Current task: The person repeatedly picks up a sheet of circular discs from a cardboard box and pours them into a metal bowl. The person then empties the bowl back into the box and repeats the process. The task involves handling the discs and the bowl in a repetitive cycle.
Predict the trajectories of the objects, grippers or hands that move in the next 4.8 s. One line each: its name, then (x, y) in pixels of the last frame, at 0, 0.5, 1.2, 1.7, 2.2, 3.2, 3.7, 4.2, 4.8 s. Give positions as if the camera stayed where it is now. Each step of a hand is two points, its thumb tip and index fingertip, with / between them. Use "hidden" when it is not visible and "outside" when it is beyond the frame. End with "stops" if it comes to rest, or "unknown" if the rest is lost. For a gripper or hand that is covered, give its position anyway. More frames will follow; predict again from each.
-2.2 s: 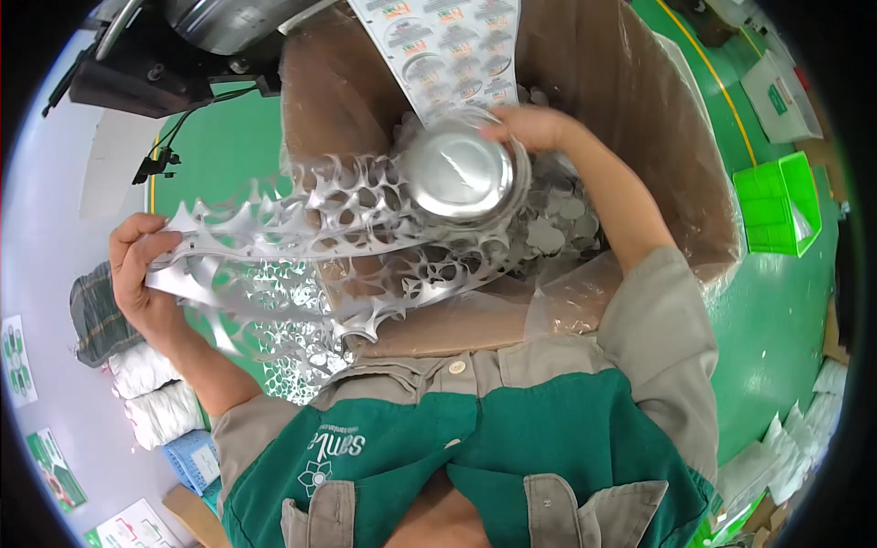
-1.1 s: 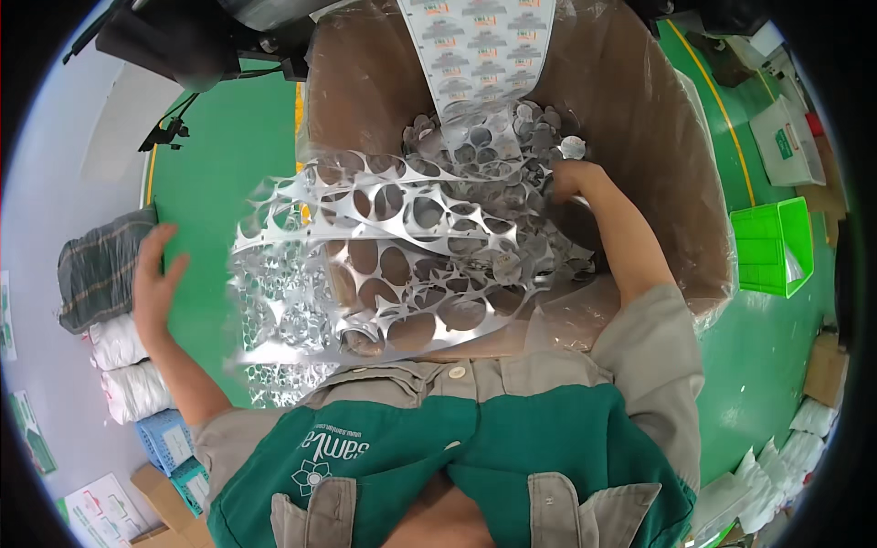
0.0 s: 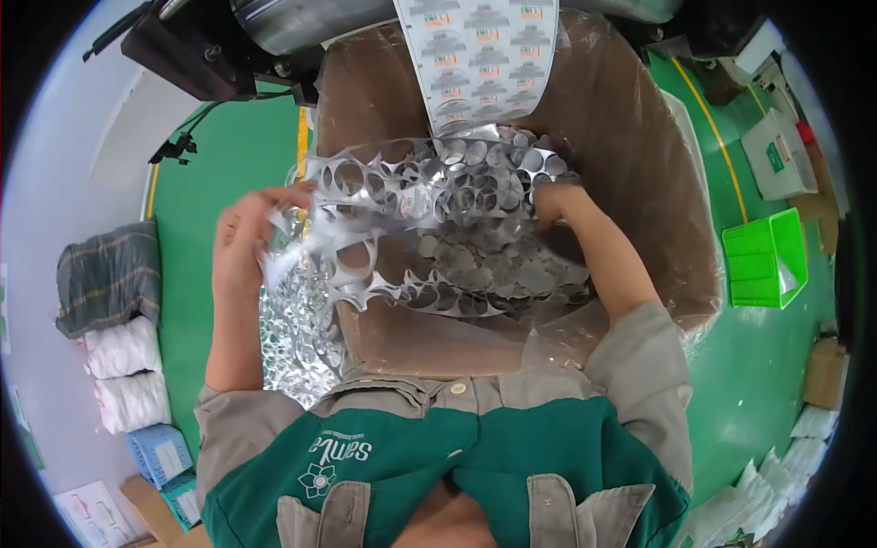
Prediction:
stainless steel bowl: (562, 236) (537, 180) (525, 219) (502, 124) (574, 228) (522, 200) (509, 175) (489, 137) (550, 220)
long perforated foil strip: (384, 212) (400, 242) (357, 248) (388, 246) (381, 251) (443, 273) (333, 234) (298, 230) (376, 273)
left hand: (258, 199)/(276, 239) (358, 295)/(332, 305) (253, 334)/(254, 340) (390, 331)/(371, 237) (369, 282)/(361, 243) (388, 324)/(417, 303) (169, 275)/(172, 234) (157, 269)/(152, 231) (178, 299)/(163, 277)
right hand: (545, 233)/(545, 213) (550, 162)/(569, 155) (514, 204)/(511, 179) (523, 103)/(515, 80) (539, 232)/(539, 212) (516, 192)/(514, 168) (551, 227)/(552, 205) (562, 104)/(522, 86) (538, 204)/(534, 185)

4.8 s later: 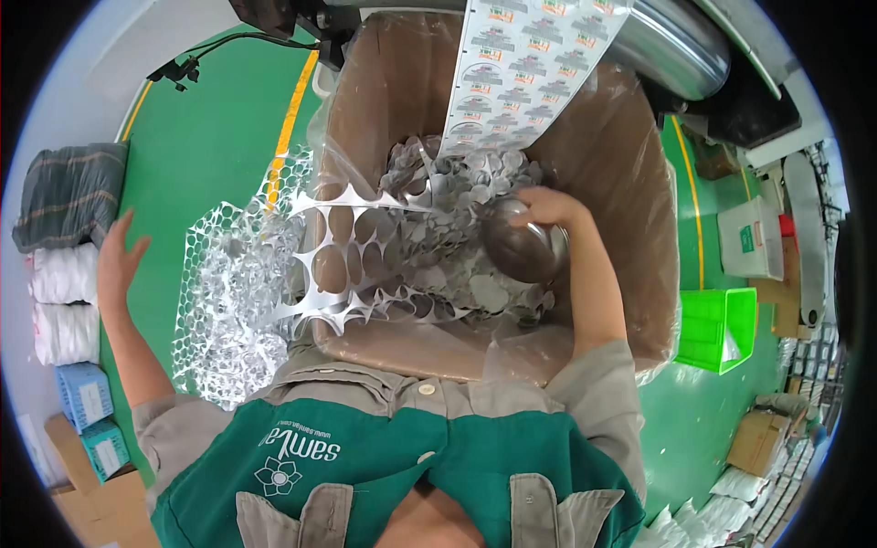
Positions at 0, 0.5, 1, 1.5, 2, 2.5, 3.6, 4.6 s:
stainless steel bowl: (523, 240) (513, 259) (460, 127) (523, 244) (454, 227) (464, 146) (500, 258) (475, 240)
long perforated foil strip: (343, 253) (381, 244) (355, 279) (324, 258) (253, 254) (298, 265) (212, 231) (313, 230)
left hand: (140, 237)/(130, 210) (393, 291)/(419, 221) (348, 268)/(385, 256) (208, 160)/(235, 141) (88, 161)/(105, 137) (178, 184)/(209, 162) unknown
right hand: (517, 222)/(516, 204) (505, 228)/(519, 221) (600, 102)/(553, 70) (508, 227)/(514, 214) (467, 212)/(474, 186) (552, 137)/(522, 102) (494, 241)/(497, 230) (476, 220)/(483, 198)

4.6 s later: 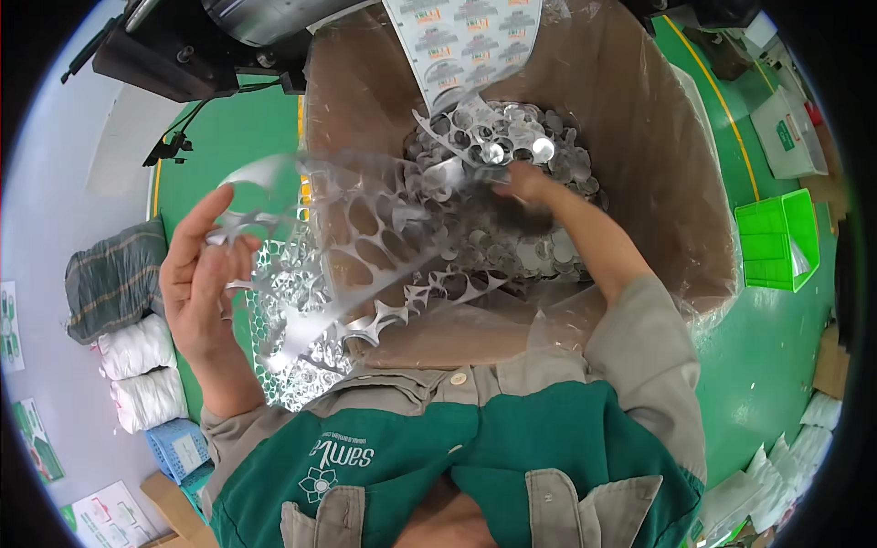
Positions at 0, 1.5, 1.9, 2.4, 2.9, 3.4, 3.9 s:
stainless steel bowl: (510, 208) (482, 190) (560, 209) (427, 105) (560, 205) (578, 199) (509, 132)
long perforated foil strip: (336, 247) (237, 326) (360, 258) (359, 243) (422, 215) (425, 203) (371, 188)
left hand: (223, 256)/(222, 192) (94, 317)/(98, 279) (136, 296)/(124, 280) (292, 215)/(316, 169) (357, 209)/(373, 196) (376, 208)/(387, 198) (299, 177)/(324, 132)
right hand: (505, 187)/(505, 163) (496, 153)/(506, 146) (539, 195)/(543, 187) (557, 40)/(506, 27) (534, 189)/(531, 164) (558, 187)/(565, 174) (553, 65)/(510, 57)

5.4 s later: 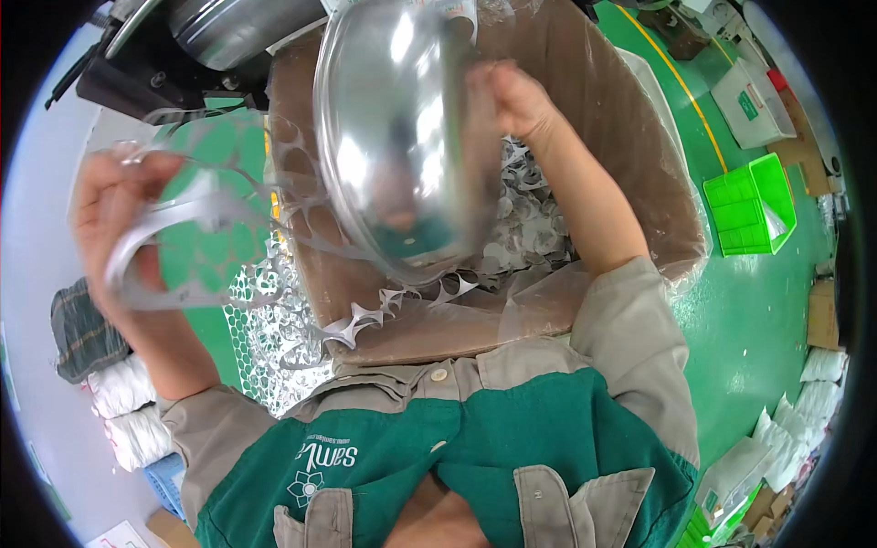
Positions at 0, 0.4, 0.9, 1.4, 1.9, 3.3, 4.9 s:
stainless steel bowl: (408, 137) (547, 216) (584, 61) (601, 43) (516, 173) (513, 203) (515, 176)
long perforated foil strip: (233, 219) (258, 237) (421, 158) (457, 148) (401, 186) (297, 157) (261, 202)
left hand: (129, 197)/(141, 176) (77, 359)/(69, 354) (513, 161)/(517, 143) (525, 167)/(523, 161) (372, 250)/(345, 243) (161, 223)/(163, 217) (127, 281)/(116, 267)
right hand: (476, 83)/(440, 85) (536, 204)/(543, 190) (570, 48)/(592, 28) (635, 20)/(634, 6) (499, 169)/(505, 144) (487, 182)/(492, 164) (521, 149)/(533, 142)

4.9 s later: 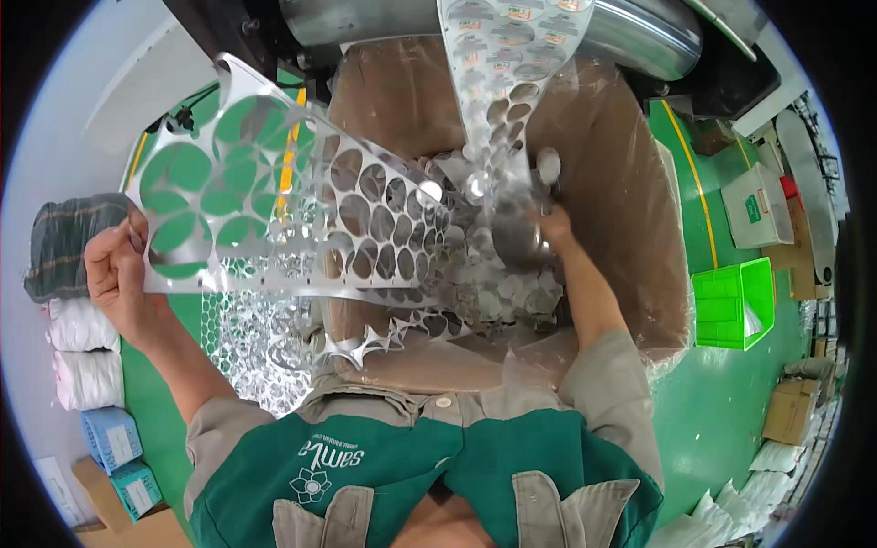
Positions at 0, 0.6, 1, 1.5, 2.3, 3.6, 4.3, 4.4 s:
stainless steel bowl: (521, 233) (425, 144) (518, 247) (451, 141) (467, 231) (539, 264) (530, 239) (527, 222)
long perforated foil strip: (302, 205) (331, 339) (290, 232) (360, 243) (243, 267) (383, 260) (394, 270) (396, 272)
left hand: (136, 244)/(128, 225) (81, 384)/(89, 377) (58, 263)/(63, 251) (262, 247)/(274, 236) unknown
right hand: (534, 210)/(545, 205) (523, 134)/(492, 121) (513, 236)/(518, 217) (576, 112)/(544, 95) (484, 220)/(479, 203) (523, 258)/(521, 249) (517, 227)/(523, 207) (514, 213)/(518, 191)

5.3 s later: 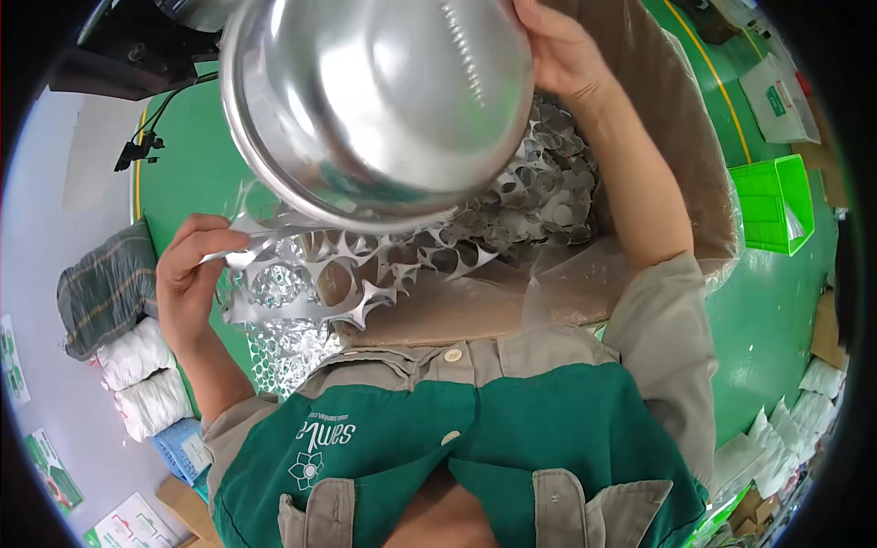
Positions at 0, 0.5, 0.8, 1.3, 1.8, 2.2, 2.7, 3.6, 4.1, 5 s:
stainless steel bowl: (377, 96) (549, 149) (523, 130) (521, 168) (427, 109) (575, 182) (549, 7) (482, 151) (443, 87) (416, 94)
long perforated foil strip: (308, 267) (333, 228) (372, 218) (261, 188) (239, 193) (290, 196) (395, 182) (248, 189) (331, 194) (244, 197)
left hand: (213, 278)/(228, 249) (175, 306)/(173, 265) (332, 254)/(319, 172) (149, 218)/(147, 173) (207, 165)/(216, 128) (137, 296)/(137, 278) (361, 235)/(363, 182) (92, 220)/(96, 158) (267, 191)/(280, 149) (118, 206)/(124, 147)
right hand: (501, 15)/(449, 16) (539, 147)/(538, 126) (508, 122)/(507, 95) (516, 151)/(517, 131) (520, 51)/(454, 18) (559, 176)/(559, 156) (576, 11)/outside (495, 132)/(490, 113) (545, 41)/(492, 20) (489, 43)/(455, 48)

